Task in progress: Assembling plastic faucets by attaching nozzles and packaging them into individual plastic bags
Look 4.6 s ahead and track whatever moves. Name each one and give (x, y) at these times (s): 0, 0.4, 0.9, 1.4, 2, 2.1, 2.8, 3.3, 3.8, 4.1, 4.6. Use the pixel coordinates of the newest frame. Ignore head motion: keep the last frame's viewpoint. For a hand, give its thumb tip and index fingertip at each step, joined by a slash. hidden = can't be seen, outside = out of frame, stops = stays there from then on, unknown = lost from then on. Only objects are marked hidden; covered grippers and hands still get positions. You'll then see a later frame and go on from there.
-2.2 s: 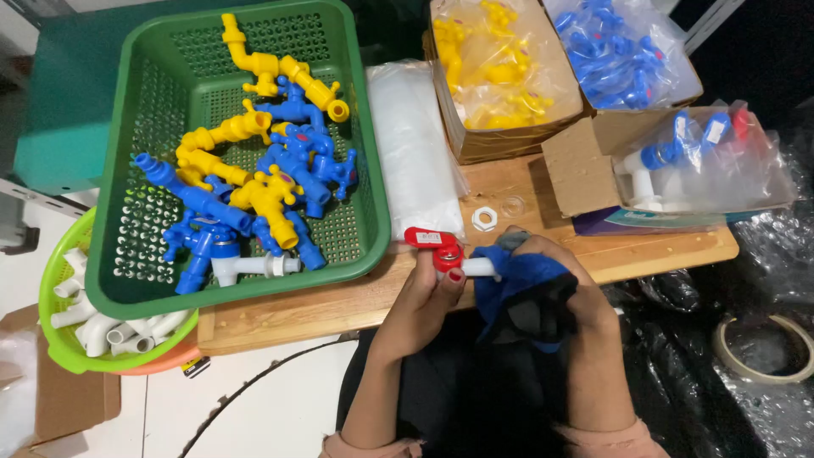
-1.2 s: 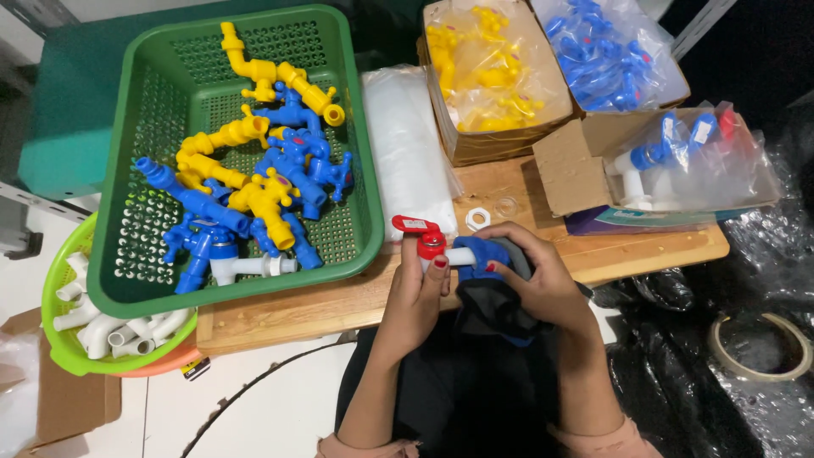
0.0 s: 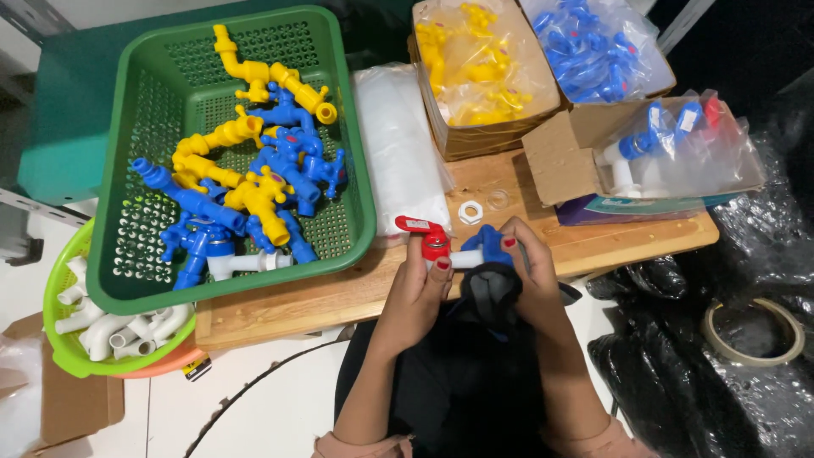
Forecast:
white faucet with red handle: (440, 252) (432, 248) (438, 248) (439, 252) (435, 249) (437, 252) (442, 256) (441, 257) (438, 256) (439, 254) (460, 267)
blue and grey cloth: (490, 276) (489, 280) (494, 273) (499, 275) (494, 282) (493, 284) (496, 283) (500, 291) (502, 288) (520, 274) (533, 254)
left hand: (442, 257)/(445, 230) (432, 249)/(441, 232) (440, 254)/(444, 235) (443, 254)/(448, 244) (438, 250)/(445, 236) (442, 255)/(443, 236) (445, 260)/(440, 231) (444, 261)/(446, 237) (440, 259)/(444, 233) (431, 262)/(452, 253) (464, 280)/(468, 277)
right hand: (508, 232)/(497, 257) (481, 264)/(485, 238) (506, 234)/(490, 250) (519, 239)/(514, 261) (490, 267)/(494, 237) (490, 264)/(491, 242) (505, 254)/(503, 260) (499, 262)/(507, 269) (521, 249)/(491, 247) (556, 233)/(530, 224) (532, 217)/(534, 224)

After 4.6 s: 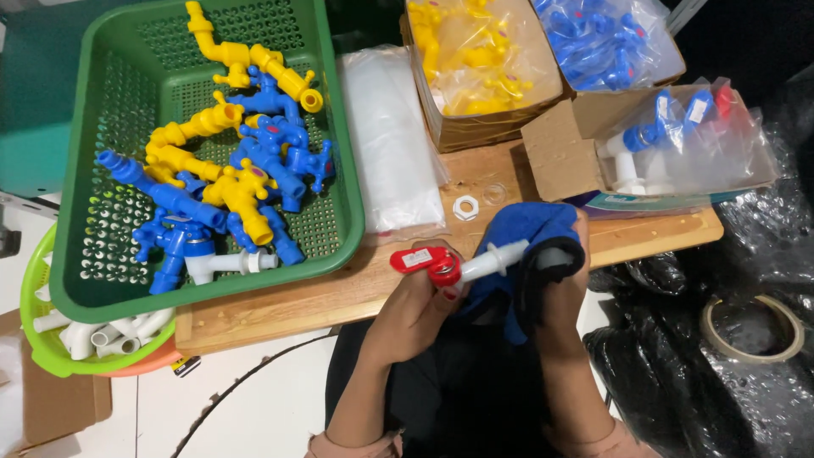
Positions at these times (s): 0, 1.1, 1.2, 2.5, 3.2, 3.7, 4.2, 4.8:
white faucet with red handle: (453, 270) (453, 262) (454, 264) (476, 291) (469, 280) (448, 272) stops
blue and grey cloth: (530, 257) (495, 294) (498, 295) (518, 316) (510, 317) (554, 266) (527, 269) (504, 260)
left hand: (457, 285)/(461, 279) (451, 279)/(449, 235) (452, 279)/(452, 237) (480, 312)/(485, 270) (479, 281)/(467, 285) (455, 265)/(458, 267) (448, 250)/(446, 259) (466, 288)/(461, 265)
right hand: (531, 218)/(532, 224) (477, 291)/(484, 266) (477, 294)/(489, 266) (495, 315)/(506, 294) (480, 330)/(494, 307) (556, 238)/(552, 232) (558, 228)/(529, 220) (473, 273)/(503, 202)

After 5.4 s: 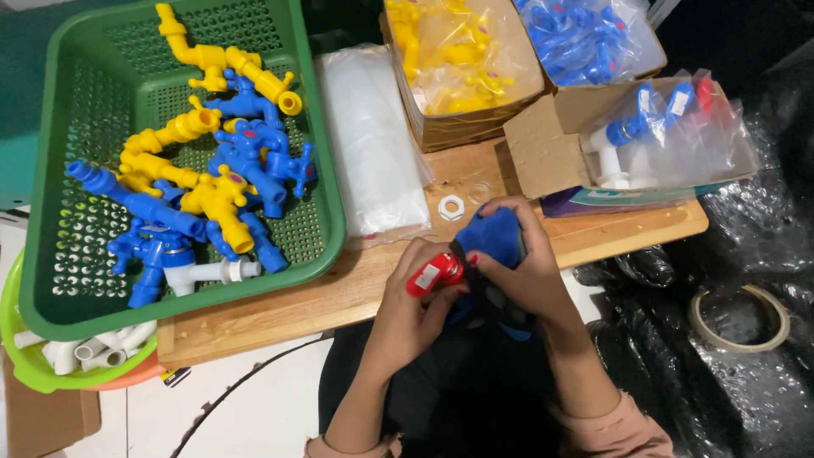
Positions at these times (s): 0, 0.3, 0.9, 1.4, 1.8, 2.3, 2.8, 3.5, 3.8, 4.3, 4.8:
white faucet with red handle: (446, 270) (447, 271) (441, 263) (440, 267) (451, 273) (439, 279) (451, 279) (451, 277) (449, 284) (456, 284) (457, 285)
blue and grey cloth: (492, 257) (492, 262) (491, 267) (491, 270) (490, 269) (495, 278) (492, 264) (487, 263) (485, 270) (487, 260) (496, 270)
left hand: (468, 284)/(464, 255) (469, 285)/(461, 255) (456, 273)/(452, 247) (456, 279)/(452, 258) (463, 293)/(422, 230) (449, 279)/(440, 257) (454, 296)/(454, 245) (448, 283)/(451, 272) (445, 289)/(454, 274) (452, 290)/(454, 271) (442, 283)/(450, 298)
right hand: (469, 252)/(488, 208) (479, 246)/(483, 209) (477, 249)/(483, 207) (476, 254)/(476, 198) (482, 239)/(480, 227) (478, 270)/(477, 252) (489, 237)/(488, 237) (487, 235)/(479, 242) (463, 264)/(472, 235) (476, 238)/(484, 243) (490, 242)/(478, 253)

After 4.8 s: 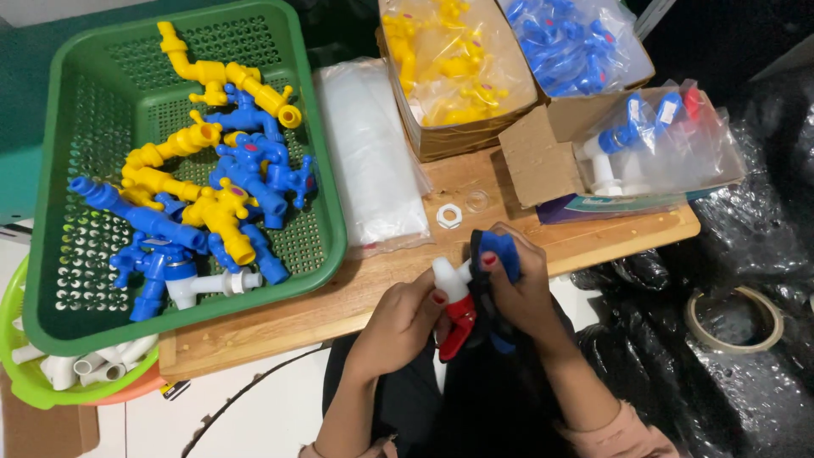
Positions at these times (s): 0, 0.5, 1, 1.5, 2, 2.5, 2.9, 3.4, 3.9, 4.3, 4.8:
white faucet with red handle: (455, 293) (463, 273) (452, 285) (443, 277) (429, 270) (413, 275) (425, 282) (440, 272) (460, 282) (456, 269) (449, 261)
blue and grey cloth: (493, 277) (491, 260) (482, 271) (479, 276) (479, 282) (503, 283) (493, 288) (499, 284) (510, 302) (498, 304) (493, 297)
left hand: (440, 291)/(449, 306) (454, 303)/(463, 276) (460, 302)/(441, 271) (453, 285)/(445, 247) (439, 279)/(442, 262) (389, 261)/(432, 270) (429, 291)/(437, 273) (443, 279)/(448, 276) (466, 279)/(449, 244) (456, 274)/(461, 253) (451, 267)/(460, 243)
right hand: (487, 250)/(475, 261) (489, 218)/(498, 251) (460, 258)/(473, 258) (473, 240)/(476, 254) (453, 277)/(470, 250) (505, 246)/(481, 242) (504, 256)/(521, 243) (513, 258)/(499, 242) (506, 253)/(496, 273) (486, 279)/(493, 269) (477, 275)/(489, 260)

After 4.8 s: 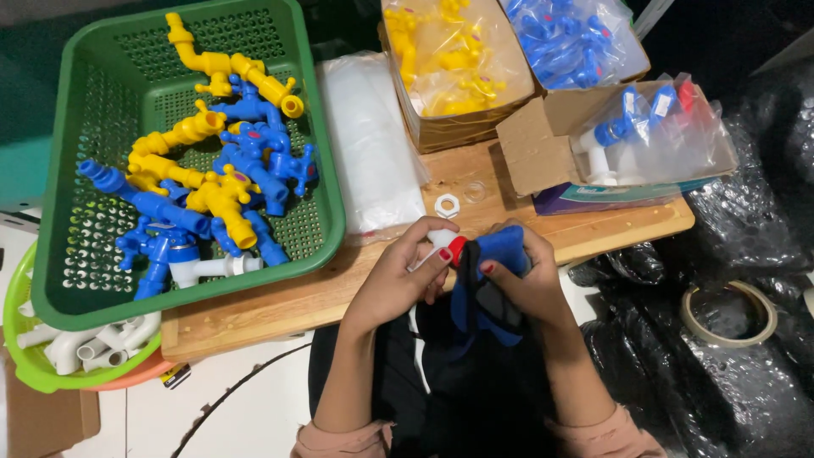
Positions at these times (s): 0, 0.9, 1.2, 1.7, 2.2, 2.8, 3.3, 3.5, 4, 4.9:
white faucet with red handle: (448, 247) (448, 239) (439, 226) (445, 255) (454, 256) (465, 257) (457, 255) (460, 263) (468, 286) (445, 250)
blue and grey cloth: (490, 284) (504, 267) (496, 251) (488, 262) (499, 245) (507, 251) (503, 254) (496, 259) (504, 257) (474, 264)
left hand: (450, 253)/(458, 230) (425, 240)/(448, 209) (433, 250)/(414, 190) (453, 278)/(461, 243) (459, 277)/(465, 240) (469, 278)/(463, 245) (447, 271)/(453, 238) (458, 286)/(464, 253) (468, 303)/(476, 272) (456, 278)/(444, 225)
right hand: (475, 261)/(487, 247) (517, 232)/(513, 250) (483, 236)/(505, 211) (473, 283)/(497, 230) (484, 228)/(495, 245) (507, 233)/(508, 249) (532, 229)/(535, 216) (487, 235)/(493, 234) (506, 231)/(505, 262) (456, 265)/(472, 229)

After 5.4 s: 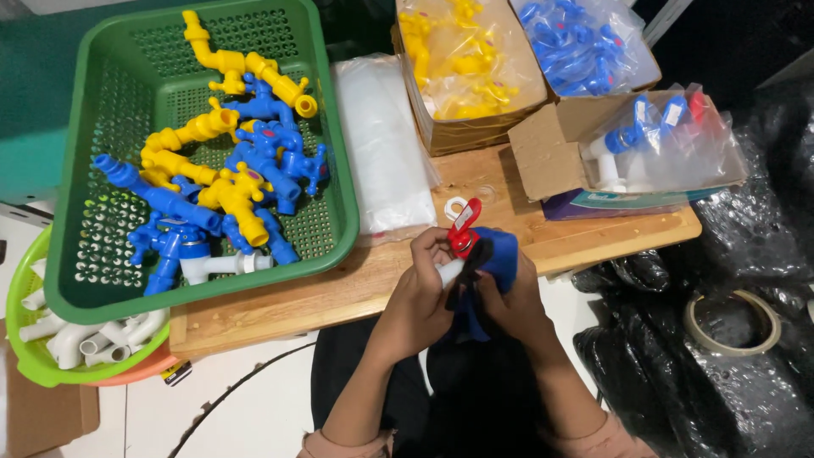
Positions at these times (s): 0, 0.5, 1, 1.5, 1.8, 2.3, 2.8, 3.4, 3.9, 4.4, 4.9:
white faucet with red handle: (459, 253) (453, 257) (424, 294) (326, 457) (357, 398) (458, 338) (483, 247) (415, 215) (415, 220) (411, 215) (418, 218)
blue and grey cloth: (485, 272) (485, 274) (509, 282) (312, 241) (283, 258) (298, 244) stops
clear plastic washer: (485, 195) (485, 195) (485, 195) (485, 195) (485, 195) hidden hidden hidden (478, 208) (483, 214) (477, 217)
left hand: (463, 284)/(452, 231) (457, 281)/(442, 236) (427, 317)/(391, 277) outside/(286, 416) (372, 425)/(328, 374) (477, 380)/(427, 299) (492, 289)/(436, 204) (458, 232)/(441, 194) (457, 220)/(440, 203) (439, 211)/(430, 199) (449, 215)/(439, 204)
right hand: (476, 265)/(485, 256) (477, 279)/(485, 269) (522, 258)/(521, 244) (309, 211)/(351, 164) (281, 229)/(277, 211) (438, 226)/(428, 185) (446, 240)/(446, 177) (480, 220)/(461, 189) (483, 226)/(468, 194) (487, 225)/(483, 203) (478, 231)/(480, 206)

